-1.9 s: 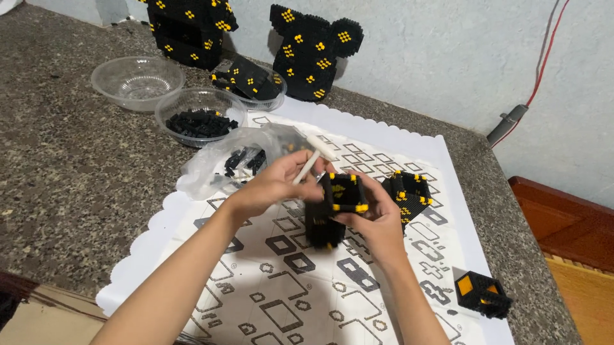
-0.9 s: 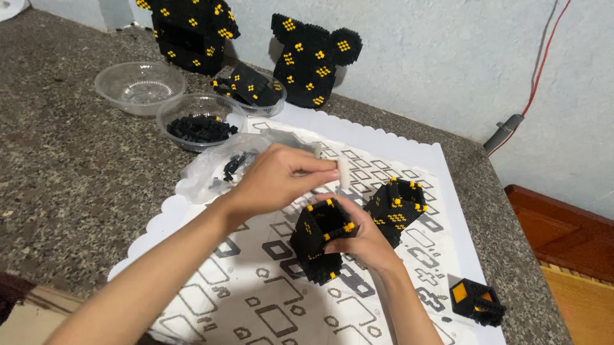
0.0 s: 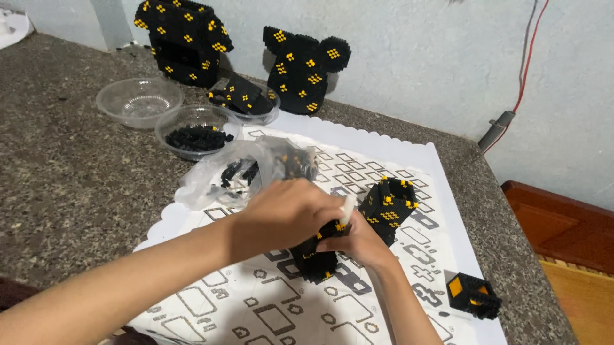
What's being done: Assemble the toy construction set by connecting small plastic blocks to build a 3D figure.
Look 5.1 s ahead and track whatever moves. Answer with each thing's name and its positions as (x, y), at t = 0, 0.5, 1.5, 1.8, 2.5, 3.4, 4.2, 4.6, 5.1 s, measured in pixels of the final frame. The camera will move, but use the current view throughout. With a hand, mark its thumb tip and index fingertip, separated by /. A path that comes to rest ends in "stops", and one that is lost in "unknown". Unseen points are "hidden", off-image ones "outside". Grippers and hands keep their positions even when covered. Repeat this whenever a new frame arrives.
black and yellow hollow block column: (317, 253) (331, 215) (336, 210) (337, 210) (336, 209) (324, 223) (333, 212) (340, 208) (338, 207)
small white plastic hammer: (344, 208) (302, 184) (284, 196) stops
clear plastic bag of blocks: (248, 172) (248, 172) (263, 161) (268, 163) (269, 169) (245, 165) stops
tiny yellow brick: hidden hidden hidden hidden hidden (300, 175) (308, 179) (310, 178) (314, 179)
left hand: (342, 208)/(346, 208) (310, 194)/(309, 192) (277, 171)/(281, 180) (275, 169)/(278, 173) (286, 190)/(287, 195) (303, 181)/(310, 171) (310, 184)/(314, 168) (310, 186)/(314, 168) (312, 182)/(316, 172)
right hand: (316, 246)/(316, 200) (318, 214)/(347, 196) (324, 206)/(349, 174) (321, 207)/(348, 175) (324, 205)/(350, 173) (312, 244)/(347, 185) (323, 219)/(339, 180) (331, 215)/(349, 179) (325, 223)/(341, 180)

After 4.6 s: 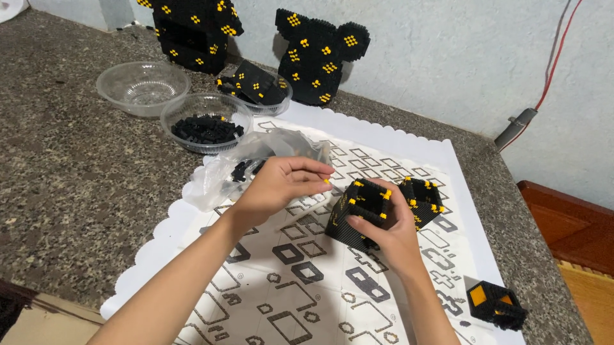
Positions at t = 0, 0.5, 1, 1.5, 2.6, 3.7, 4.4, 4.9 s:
small white plastic hammer: (309, 211) (309, 211) (309, 211) (309, 211) hidden hidden hidden (321, 206)
tiny yellow brick: (327, 181) (332, 183) (333, 180) (338, 193) (338, 200) (341, 198) (342, 199) hidden
left hand: (328, 191)/(331, 171) (330, 186)/(334, 175) (330, 183)/(334, 175) (338, 201)/(340, 189) (336, 203)/(339, 193) (336, 201)/(339, 198) (340, 203)/(341, 202) (312, 221)/(311, 213)
right hand: (349, 221)/(368, 182) (343, 231)/(360, 184) (336, 237)/(354, 188) (331, 241)/(349, 192) (330, 249)/(347, 198) (331, 241)/(342, 197) (332, 243)/(344, 199) (335, 227)/(375, 195)

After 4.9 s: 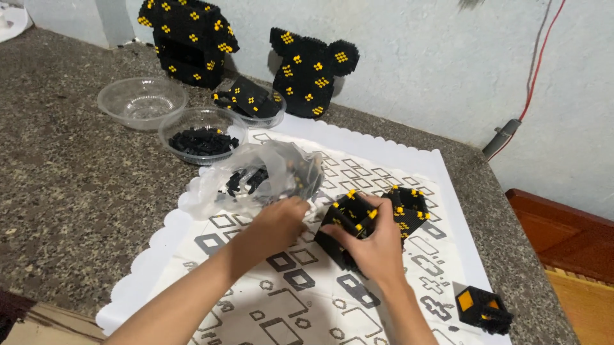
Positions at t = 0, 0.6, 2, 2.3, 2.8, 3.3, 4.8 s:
black and yellow hollow block column: (344, 228) (337, 235) (326, 243) (329, 245) (318, 241) (325, 244) (329, 229)
small white plastic hammer: (311, 210) (358, 136) (357, 219) (379, 206) (333, 226) (348, 218) (370, 186)
left hand: (304, 226)/(303, 219) (328, 154)/(353, 135) (303, 247)/(349, 208) (321, 227)/(368, 200) (254, 250)/(318, 219) (300, 238)/(339, 208) (337, 196)/(362, 174)
right hand: (323, 229)/(362, 199) (318, 241)/(346, 185) (314, 273)/(314, 243) (318, 272)/(320, 219) (318, 268)/(311, 226) (319, 270)/(317, 246) (334, 245)/(342, 198)

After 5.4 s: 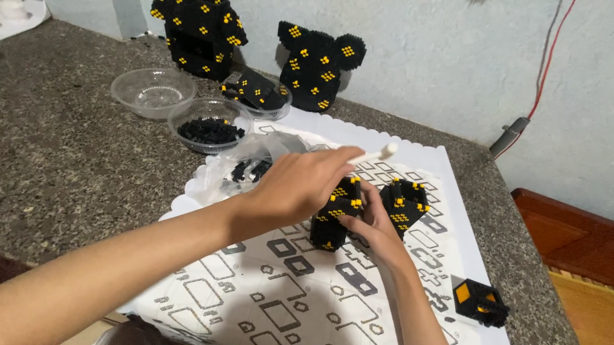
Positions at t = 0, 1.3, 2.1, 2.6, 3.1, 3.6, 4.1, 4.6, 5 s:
black and yellow hollow block column: (336, 213) (333, 220) (334, 213) (340, 213) (346, 213) stops
small white plastic hammer: (372, 155) (361, 186) (315, 180) (316, 183) (316, 187) stops
left hand: (347, 161)/(359, 147) (331, 181)/(336, 186) (315, 185)/(313, 183) (317, 196)/(332, 174) (332, 220)/(337, 176) (336, 205)/(338, 181) (332, 185)/(334, 174) (346, 218)/(349, 178) (343, 219)/(348, 180)
right hand: (343, 220)/(352, 181) (338, 216)/(352, 178) (336, 218)/(352, 180) (339, 218)/(362, 175) (347, 218)/(368, 179) (357, 211)/(370, 183) (359, 211)/(371, 179) (349, 214)/(366, 177) (339, 222)/(364, 171)

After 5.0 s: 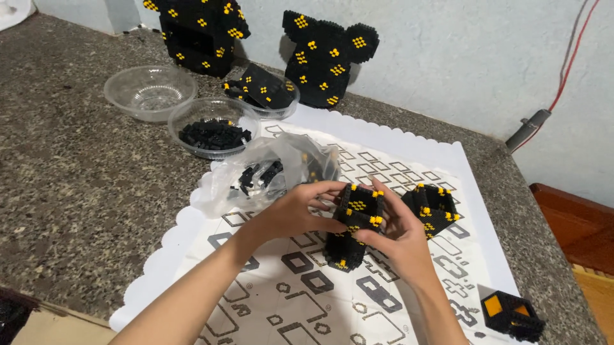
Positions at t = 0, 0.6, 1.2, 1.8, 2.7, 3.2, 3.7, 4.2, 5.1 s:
black and yellow hollow block column: (352, 226) (362, 218) (364, 217) (351, 222) (357, 215) stops
clear plastic bag of blocks: (269, 172) (269, 172) (269, 172) (269, 172) (287, 167) (281, 167) (282, 169) (284, 169) (288, 173)
left hand: (347, 230)/(352, 185) (329, 176)/(334, 164) (308, 151)/(317, 158) (324, 170)/(330, 176) (263, 168)/(281, 161) (272, 175)/(279, 163) (274, 176)/(277, 169) (274, 174)/(276, 171) (280, 171)/(283, 172)
right hand: (343, 234)/(369, 177) (354, 220)/(381, 177) (363, 220)/(390, 179) (349, 229)/(373, 189) (358, 216)/(382, 181) (360, 213)/(382, 182) (358, 213)/(381, 181) (358, 213)/(381, 181) (355, 211)/(378, 178)

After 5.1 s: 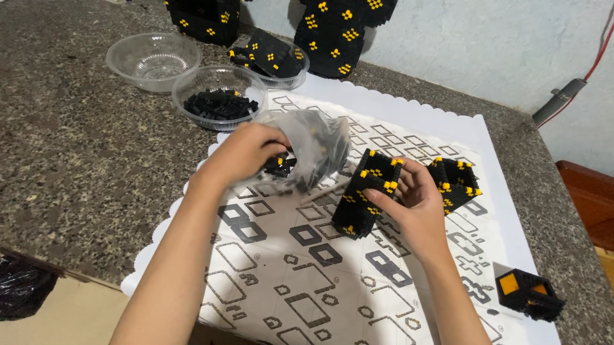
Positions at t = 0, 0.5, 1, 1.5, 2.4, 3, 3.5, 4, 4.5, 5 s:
black and yellow hollow block column: (366, 194) (363, 193) (357, 199) stops
small white plastic hammer: (322, 192) (322, 192) (322, 192) hidden hidden hidden hidden (321, 181) (319, 175) (384, 133)
clear plastic bag of blocks: (293, 151) (290, 150) (280, 150) (269, 150) stops
small black brick: hidden hidden (360, 128) (374, 159) (371, 168) hidden hidden hidden hidden hidden
left hand: (285, 149)/(288, 151) (284, 136)/(293, 134) (361, 134)/(364, 134) (367, 163)/(387, 158) (373, 168)/(370, 170) (368, 166)/(367, 173) (331, 144)/(361, 137) (320, 191)/(305, 179) (291, 190)/(293, 197) (327, 136)/(325, 149)
right hand: (365, 193)/(391, 157) (365, 194)/(388, 157) (360, 209)/(372, 166) (353, 211)/(373, 169) (350, 217)/(371, 165) (352, 213)/(372, 163) (356, 201)/(377, 159) stops

